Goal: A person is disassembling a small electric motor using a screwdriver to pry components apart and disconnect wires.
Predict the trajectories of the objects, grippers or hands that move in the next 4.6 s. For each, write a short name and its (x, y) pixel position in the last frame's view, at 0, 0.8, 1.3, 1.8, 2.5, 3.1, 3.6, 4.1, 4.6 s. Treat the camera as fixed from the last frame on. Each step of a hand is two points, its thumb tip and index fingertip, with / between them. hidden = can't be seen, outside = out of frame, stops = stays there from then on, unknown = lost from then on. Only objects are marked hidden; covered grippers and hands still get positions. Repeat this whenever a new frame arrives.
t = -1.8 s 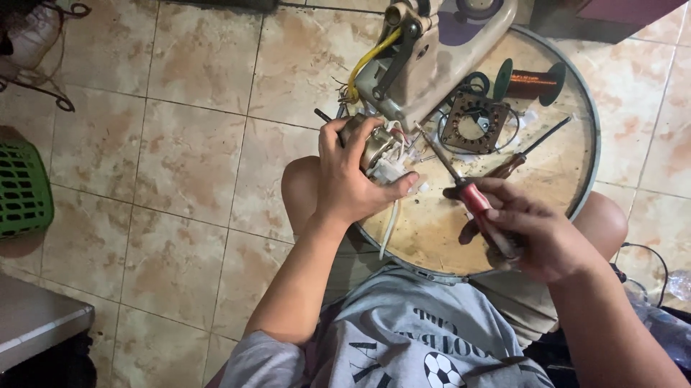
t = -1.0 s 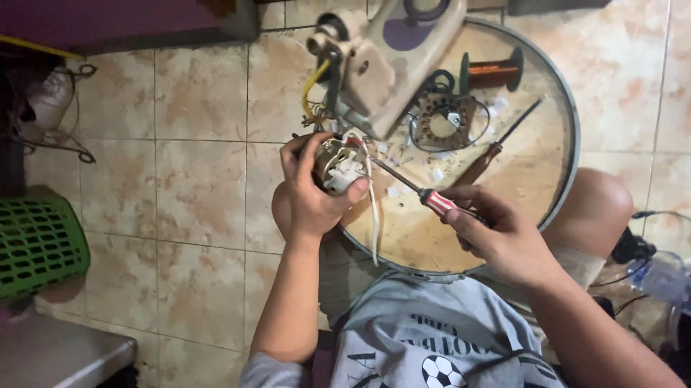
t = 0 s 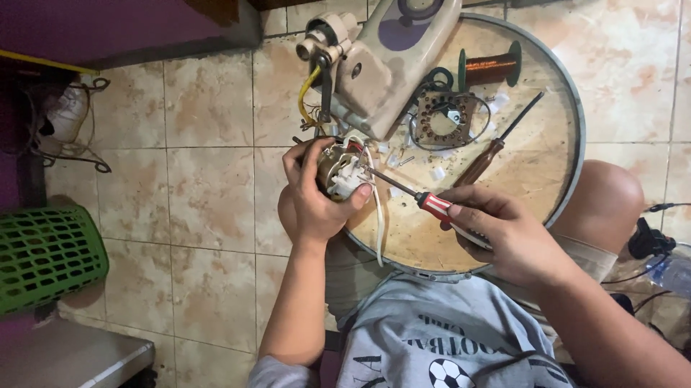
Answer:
screwdriver with red, white and black handle: (431, 203) (442, 199) (435, 199) (439, 195) (445, 185) (441, 185) (442, 185) (442, 186) (454, 182)
left hand: (372, 191)/(329, 143) (388, 190)/(342, 145) (381, 184)/(335, 142) (381, 188)/(330, 146) stops
right hand: (451, 213)/(435, 202) (463, 206)/(442, 196) (434, 218)/(447, 196) (428, 206)/(435, 192) (443, 199)/(447, 178) (422, 180)/(427, 185) (422, 184)/(430, 181) (415, 189)/(421, 173) (416, 179)/(427, 173)

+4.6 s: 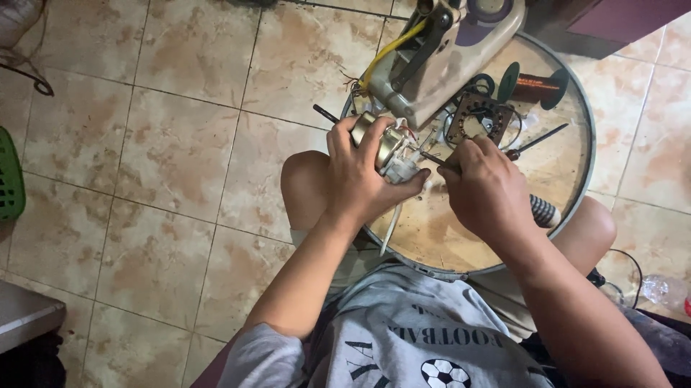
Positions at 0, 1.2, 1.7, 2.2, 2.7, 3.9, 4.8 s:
screwdriver with red, white and black handle: (483, 184) (471, 186) (463, 196) (446, 196) (443, 194) (442, 186) (444, 188)
left hand: (425, 174)/(386, 119) (426, 171)/(387, 116) (419, 173)/(383, 120) (419, 180)/(381, 124) (422, 181)/(381, 125) (426, 190)/(380, 120) (426, 187)/(379, 119)
right hand: (444, 173)/(456, 170) (430, 162)/(424, 160) (433, 160)/(440, 142) (414, 156)/(413, 165) (412, 149)/(413, 159) (408, 154)/(407, 156) (412, 149)/(414, 156)

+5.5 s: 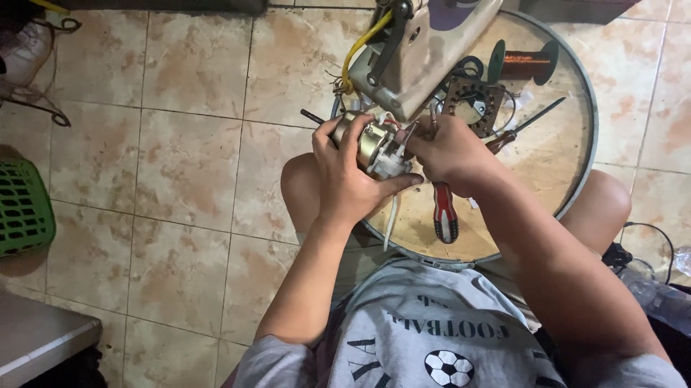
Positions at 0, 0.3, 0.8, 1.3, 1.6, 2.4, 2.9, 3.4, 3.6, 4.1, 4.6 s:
small metal electric motor with white gearbox: (371, 144) (370, 144) (369, 145) (373, 145) (377, 145) (374, 148) (369, 152) (350, 150) (351, 153) (352, 158) (396, 158)
screwdriver with red, white and black handle: (441, 178) (446, 175) (450, 171) (447, 176) (447, 172) (446, 185) (457, 190) (447, 194) (439, 190) (448, 195) (424, 182)
left hand: (422, 182)/(368, 116) (419, 181)/(363, 116) (411, 181)/(359, 117) (370, 150)/(361, 112) (370, 148)/(365, 112) (391, 178)/(357, 117) (395, 178)/(348, 121) (363, 173)/(325, 123) (369, 178)/(326, 125) (365, 170)/(338, 118) (427, 180)/(394, 135)
right hand: (404, 136)/(404, 147) (416, 137)/(416, 127) (456, 153)/(439, 121) (429, 183)/(434, 155) (430, 183)/(445, 147) (442, 204)/(448, 165) (460, 208)/(459, 168) (453, 213)/(447, 174) (440, 213)/(439, 176) (444, 216)/(449, 183) (406, 201)/(428, 164)

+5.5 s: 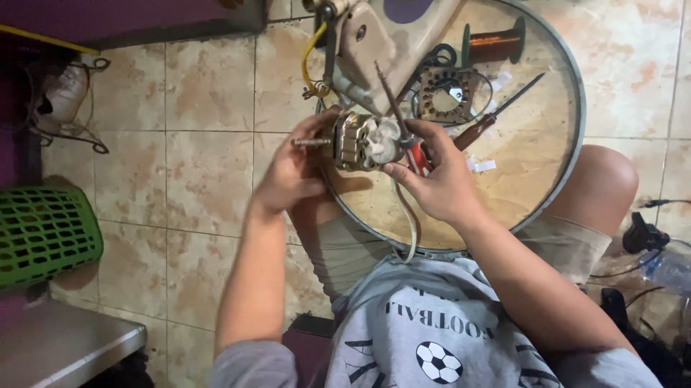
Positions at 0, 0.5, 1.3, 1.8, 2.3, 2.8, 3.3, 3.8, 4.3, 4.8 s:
screwdriver with red, white and black handle: (411, 148) (410, 144) (438, 167) (433, 188) (430, 185) (428, 186) (425, 177) (431, 175) stops
left hand: (331, 201)/(338, 112) (316, 110)/(332, 95) (341, 121)/(334, 110) (325, 127)/(325, 115) (326, 128)/(324, 116) (326, 130)/(324, 118) (328, 128)/(324, 117) (331, 124)/(327, 114) stops
right hand: (385, 164)/(408, 119) (381, 165)/(412, 129) (438, 188)/(437, 146) (446, 205)/(446, 182) (441, 201)/(441, 183) (436, 189)/(441, 210) (428, 189)/(426, 172) (432, 192)/(446, 170) (441, 173)/(438, 163) (443, 181)/(426, 160)

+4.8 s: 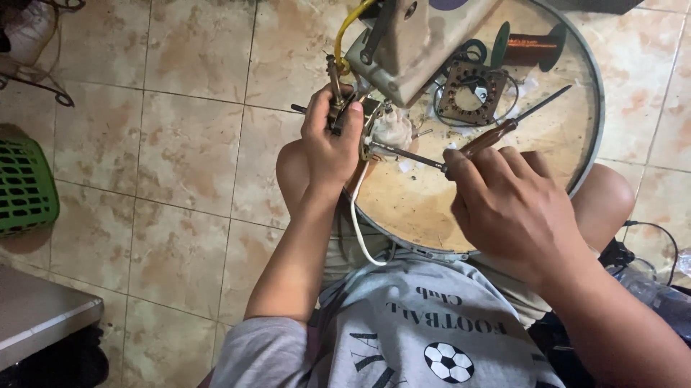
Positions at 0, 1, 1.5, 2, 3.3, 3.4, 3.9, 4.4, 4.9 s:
screwdriver with red, white and black handle: (453, 171) (453, 173) (450, 169) (449, 172) (450, 173) (451, 173) (462, 174) (458, 175) (457, 185)
right hand: (468, 184)/(454, 160) (477, 179)/(460, 166) (461, 184)/(442, 160) (425, 177)/(443, 178) (418, 168)/(433, 173) (420, 168)/(436, 175) (431, 175)/(443, 183) (433, 162)/(434, 164) (417, 184)/(416, 180)

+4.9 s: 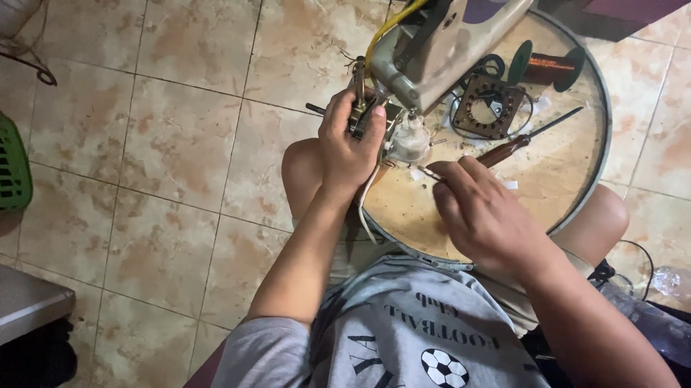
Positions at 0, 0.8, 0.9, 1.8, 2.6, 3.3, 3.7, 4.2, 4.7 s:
screwdriver with red, white and black handle: (478, 197) (479, 190) (479, 190) (480, 191) (471, 193) (469, 196) (473, 183) (468, 196) (468, 196)
right hand: (439, 194)/(435, 189) (433, 177)/(439, 184) (434, 179)/(440, 184) (439, 172)/(443, 183) (441, 172)/(437, 169) (426, 190)/(425, 192) (427, 185)/(423, 186) (416, 178)/(415, 171) (418, 164)/(422, 158)

